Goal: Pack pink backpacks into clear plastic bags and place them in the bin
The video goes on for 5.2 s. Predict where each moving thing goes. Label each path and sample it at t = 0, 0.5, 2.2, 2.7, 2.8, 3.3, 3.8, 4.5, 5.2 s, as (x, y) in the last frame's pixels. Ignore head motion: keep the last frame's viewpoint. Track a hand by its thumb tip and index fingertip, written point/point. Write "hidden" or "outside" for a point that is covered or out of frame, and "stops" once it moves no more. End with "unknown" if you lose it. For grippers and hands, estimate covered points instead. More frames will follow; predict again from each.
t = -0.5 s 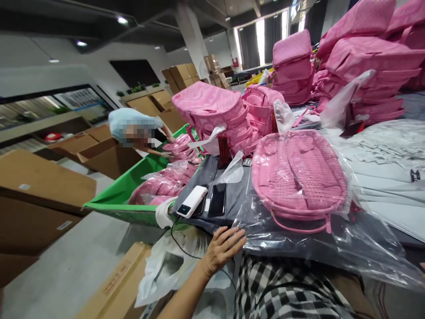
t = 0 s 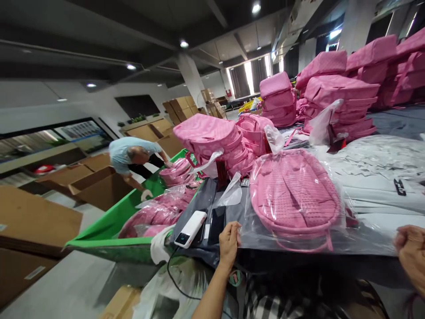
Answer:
clear plastic bag: (299, 226) (301, 227) (309, 216) (303, 213) (301, 213) (304, 212) (295, 213) (290, 212) (294, 216)
left hand: (236, 224)/(241, 229) (237, 229)/(242, 237) (297, 225)/(291, 232) (305, 226)/(290, 232) (305, 225)/(290, 232) (300, 225)/(291, 232) (295, 223)/(291, 231) (262, 225)/(261, 228) (261, 220)/(261, 220)

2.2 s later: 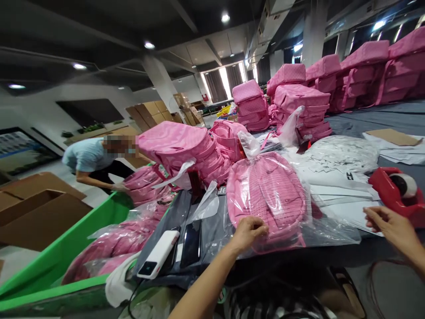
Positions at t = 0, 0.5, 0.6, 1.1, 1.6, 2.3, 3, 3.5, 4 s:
clear plastic bag: (279, 217) (272, 216) (271, 216) (273, 215) (267, 216) (262, 217) (267, 219) (268, 216) (272, 216)
left hand: (268, 229)/(264, 237) (274, 229)/(262, 237) (274, 228)/(262, 237) (270, 229)/(263, 237) (266, 227)/(263, 235) (236, 234)/(235, 238) (235, 230)/(236, 229) (236, 229)/(237, 229) (240, 227)/(241, 226)

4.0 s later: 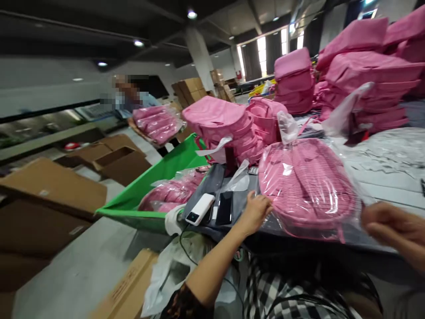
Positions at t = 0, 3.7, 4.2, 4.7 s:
pink backpack: (267, 119) (333, 179) (291, 202) (285, 189)
left hand: (272, 207)/(273, 206) (284, 175)/(283, 158) (237, 208)/(238, 204) (239, 156)/(234, 157)

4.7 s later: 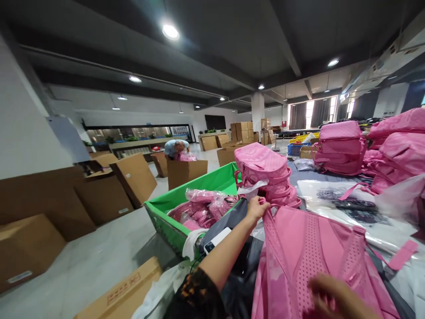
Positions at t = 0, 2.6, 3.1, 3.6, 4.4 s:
pink backpack: (315, 266) (323, 297) (321, 295) (311, 271) (322, 310)
left hand: (271, 205)/(266, 205) (352, 229)/(357, 235) outside (296, 220)/(296, 209) (308, 231)/(304, 226)

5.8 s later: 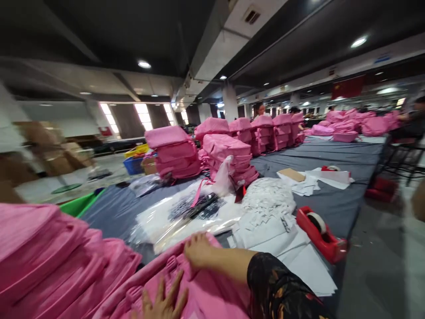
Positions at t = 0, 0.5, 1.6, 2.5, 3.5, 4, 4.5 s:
pink backpack: (179, 288) outside outside (190, 307) (194, 308) outside outside
clear plastic bag: hidden hidden hidden (202, 218) (196, 222) (139, 314) outside
left hand: (178, 300)/(179, 277) outside outside outside/(193, 285) (207, 318)/(192, 285) outside/(208, 295) outside
right hand: (188, 269)/(183, 257) outside outside (206, 223)/(209, 220) (199, 209)/(205, 213) (160, 291)/(186, 275) outside

